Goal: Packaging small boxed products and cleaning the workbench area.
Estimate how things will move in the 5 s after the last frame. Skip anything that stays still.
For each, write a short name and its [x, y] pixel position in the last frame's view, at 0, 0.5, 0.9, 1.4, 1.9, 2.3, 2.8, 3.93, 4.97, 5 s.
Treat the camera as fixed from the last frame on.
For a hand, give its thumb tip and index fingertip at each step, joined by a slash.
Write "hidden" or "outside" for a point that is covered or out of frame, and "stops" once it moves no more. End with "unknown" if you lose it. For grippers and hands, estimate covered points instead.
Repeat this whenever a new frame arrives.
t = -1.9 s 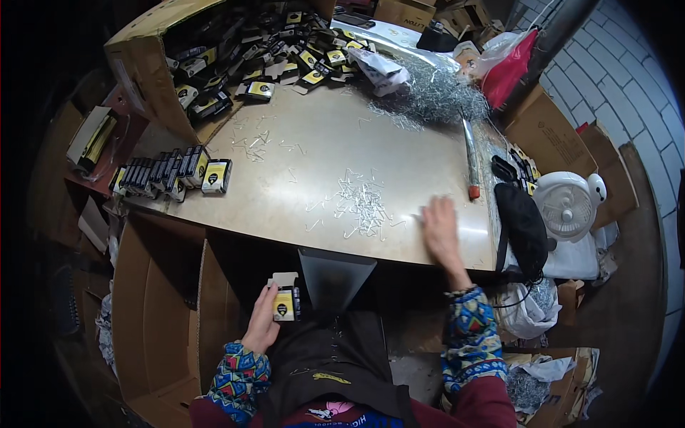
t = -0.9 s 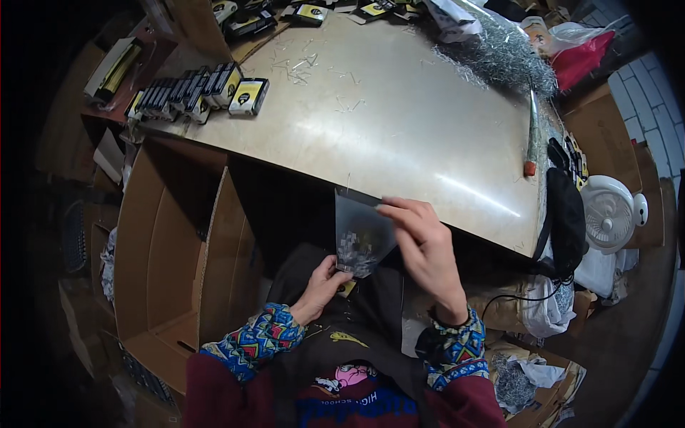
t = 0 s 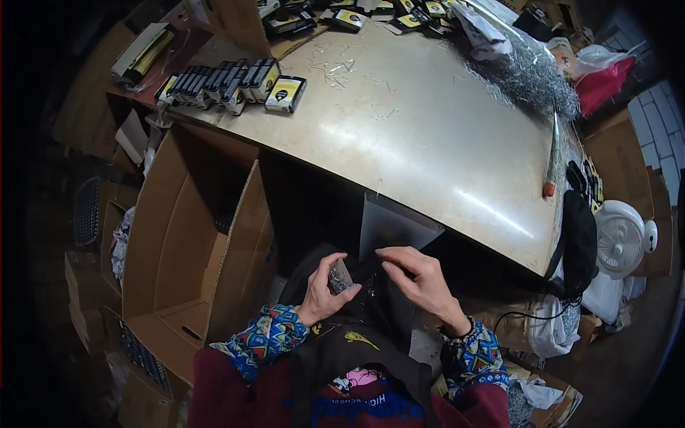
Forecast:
small black and yellow box: [339, 278] [391, 235] [411, 212] [389, 205] [394, 209] [393, 208] [388, 211] [401, 193] [278, 96] [278, 96]
small black and yellow box: [285, 94] [285, 94] [276, 89] [269, 90] stops
small pile of metal clips: [338, 278] [405, 224] hidden hidden hidden hidden hidden hidden hidden hidden
left hand: [356, 286]/[341, 253] [371, 223]/[345, 180] [288, 108]/[280, 92] [394, 230]/[378, 182] [407, 230]/[390, 175] [402, 228]/[388, 175] [399, 228]/[386, 179] [408, 211]/[392, 158] [342, 271]/[340, 267] [345, 276]/[343, 269]
right hand: [384, 267]/[380, 253] [420, 225]/[417, 216] [445, 193]/[442, 188] [432, 186]/[427, 176] [402, 224]/[406, 201] [398, 220]/[407, 194] [396, 224]/[404, 201] [420, 215]/[421, 194] [419, 291]/[421, 288] [427, 291]/[429, 288]

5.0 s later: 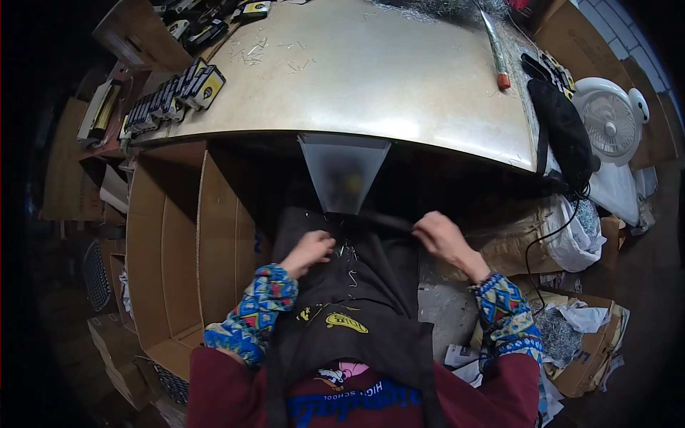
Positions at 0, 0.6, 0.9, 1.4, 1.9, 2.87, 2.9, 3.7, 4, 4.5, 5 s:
white cloth: outside outside outside outside outside [344, 17] [344, 18] outside hidden hidden outside
metal hook tool with red-tipped handle: [497, 51] [497, 51] [497, 51] [497, 51] [491, 39] [535, 57] [537, 57] outside outside outside outside
tangled clump of metal clips: [444, 6] [444, 6] [444, 6] [444, 6] [444, 6] [419, 19] [418, 19] outside outside outside outside
left hand: [334, 240]/[333, 235] [347, 239]/[347, 238] [347, 223]/[351, 231] [326, 14]/[328, 24] outside [359, 21]/[348, 7] [360, 21]/[348, 8] outside unknown
right hand: [419, 228]/[420, 224] [465, 200]/[465, 196] [474, 199]/[476, 190] [490, 116]/[494, 101] [494, 75]/[505, 51] [570, 90]/[568, 77] [578, 84]/[574, 74] outside outside unknown

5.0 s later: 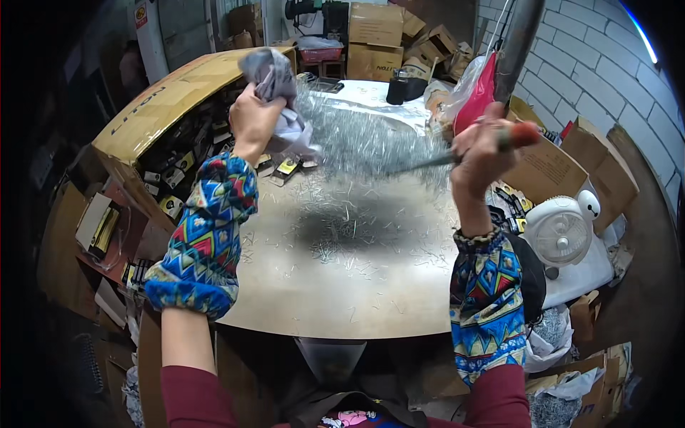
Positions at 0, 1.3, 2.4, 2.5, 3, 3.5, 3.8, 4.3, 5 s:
small black and yellow box: hidden hidden hidden hidden hidden [305, 304] [284, 277] [264, 257] [299, 315]
small black and yellow box: hidden hidden hidden hidden hidden [319, 270] [317, 262] [329, 246] [274, 231]
white cloth: [278, 98] [292, 79] [332, 154] stops
metal hook tool with red-tipped handle: [466, 153] [434, 83] [460, 186] [461, 194] [466, 203] stops
tangled clump of metal clips: [364, 139] [363, 114] [400, 158] [407, 163] stops
large cardboard carton of small boxes: [187, 128] [187, 128] [187, 128] [187, 128] [191, 144] [186, 156] stops
left hand: [283, 106]/[273, 93] [304, 75]/[295, 60] [293, 250]/[296, 229] [262, 227]/[253, 196] [153, 199]/[148, 207] [279, 290]/[249, 269] [269, 259]/[256, 243] [277, 273]/[272, 254] [293, 311]/[300, 307]
right hand: [507, 108]/[498, 128] [468, 20]/[463, 37] [488, 178]/[484, 180] [484, 189]/[477, 190] [423, 237]/[420, 227] [326, 319]/[324, 282] [318, 299]/[310, 280] [341, 254]/[335, 236] [353, 262]/[355, 249]

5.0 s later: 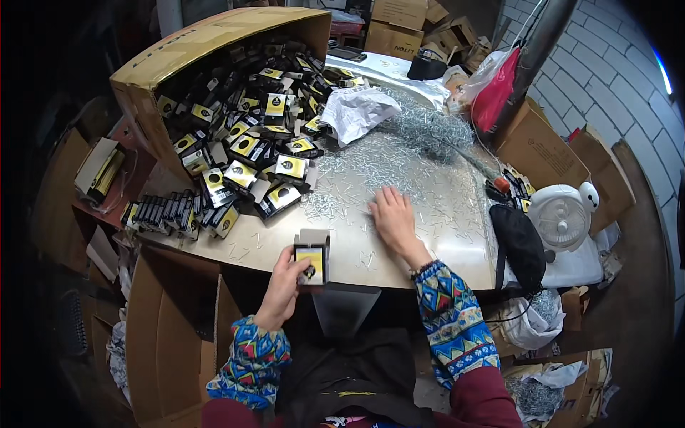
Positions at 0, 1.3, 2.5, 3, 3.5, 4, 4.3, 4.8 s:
small black and yellow box: [311, 259] [336, 356] [325, 324] [329, 320] [332, 319] [315, 303] [231, 216] [228, 224]
small black and yellow box: [292, 168] [292, 168] [292, 168] [292, 168] [292, 168] [292, 168] [292, 168] [306, 178]
left hand: [307, 254]/[313, 251] [331, 344]/[331, 338] [340, 334]/[304, 302] [346, 331]/[318, 305] [343, 325]/[322, 303] [324, 308]/[303, 288] [265, 225]/[252, 201] [303, 195]/[302, 169]
right hand: [367, 213]/[370, 201] [349, 311]/[336, 294] [347, 328]/[342, 315] [343, 327]/[341, 302] [338, 319]/[334, 308] [322, 307]/[316, 296] [312, 268]/[305, 254] [358, 219]/[357, 203]

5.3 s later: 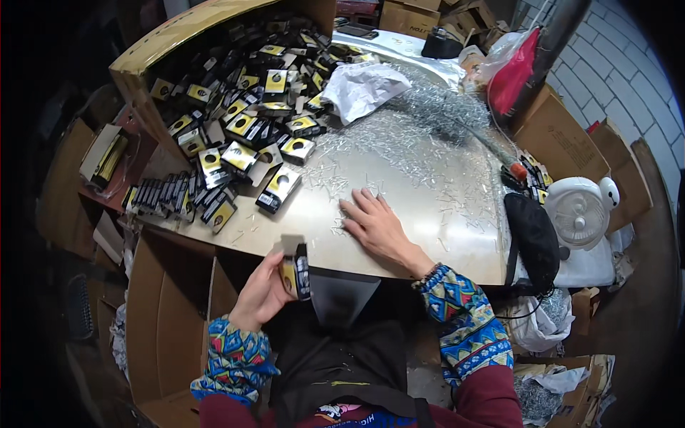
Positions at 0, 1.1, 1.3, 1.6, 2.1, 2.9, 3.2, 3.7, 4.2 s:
small black and yellow box: [294, 273] [332, 338] [329, 336] [316, 342] [327, 315] [322, 296] [322, 293] [321, 295] [326, 299]
left hand: [277, 252]/[297, 251] [349, 345]/[327, 324] [344, 342]/[323, 324] [329, 351]/[314, 327] [343, 321]/[316, 282] [343, 304]/[316, 274] [341, 303]/[310, 270] [338, 302]/[312, 269] [337, 308]/[317, 281]
right hand: [350, 224]/[348, 198] [343, 331]/[329, 320] [342, 342]/[327, 326] [331, 347]/[318, 330] [341, 301]/[338, 291] [331, 287]/[333, 272] [342, 292]/[340, 279] [332, 299]/[328, 284] [334, 294]/[333, 285]

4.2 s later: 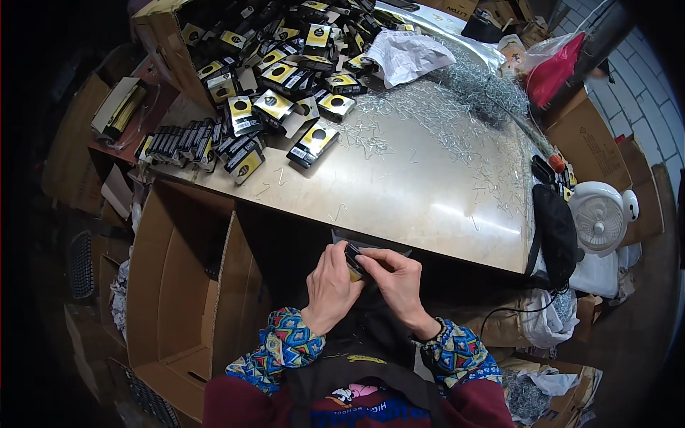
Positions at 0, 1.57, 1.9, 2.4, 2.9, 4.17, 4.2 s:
small black and yellow box: [354, 263] [356, 255] [350, 260] [348, 261] [348, 257] [269, 164] [275, 161]
left hand: [361, 275]/[346, 243] [370, 269]/[349, 229] [363, 269]/[341, 232] [358, 270]/[342, 243] [360, 266]/[345, 243] [258, 173]/[249, 147] [265, 167]/[262, 140]
right hand: [363, 259]/[362, 250] [375, 255]/[374, 240] [363, 258]/[358, 250] [361, 264]/[361, 254] [357, 270]/[355, 255] [367, 150]/[372, 134] [380, 144]/[386, 129]

